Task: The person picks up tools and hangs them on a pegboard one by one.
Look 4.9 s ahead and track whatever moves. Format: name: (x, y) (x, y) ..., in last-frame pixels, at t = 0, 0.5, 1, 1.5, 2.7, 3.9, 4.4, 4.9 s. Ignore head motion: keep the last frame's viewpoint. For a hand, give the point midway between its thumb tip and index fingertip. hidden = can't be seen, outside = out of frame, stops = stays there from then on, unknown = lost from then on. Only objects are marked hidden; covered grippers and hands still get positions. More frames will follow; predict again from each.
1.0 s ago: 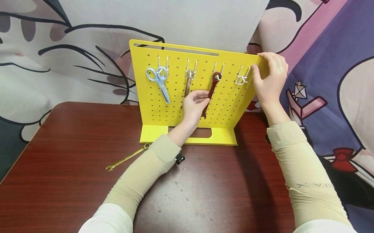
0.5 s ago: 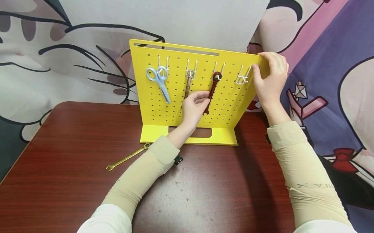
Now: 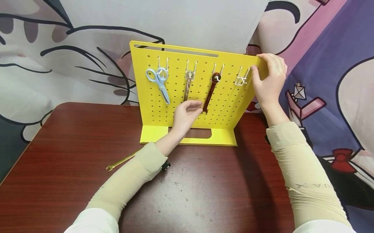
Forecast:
gold combination wrench: (127, 158) (127, 158) (127, 158) (127, 158) (130, 156) (132, 154) (138, 155) (153, 149)
left hand: (202, 106) (193, 125) (169, 141) (143, 147) (129, 156) (130, 156) (136, 156) (151, 151)

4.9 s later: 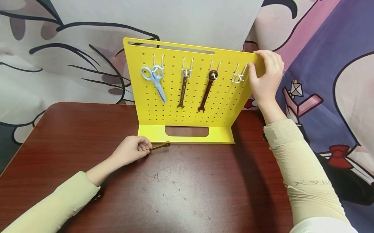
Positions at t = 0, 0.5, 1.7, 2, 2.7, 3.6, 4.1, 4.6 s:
gold combination wrench: (150, 150) (167, 142) (220, 113) (226, 102) (231, 99) (229, 96) stops
left hand: (147, 151) (165, 143) (218, 114) (226, 103) (230, 99) (230, 96) (228, 95) (227, 96)

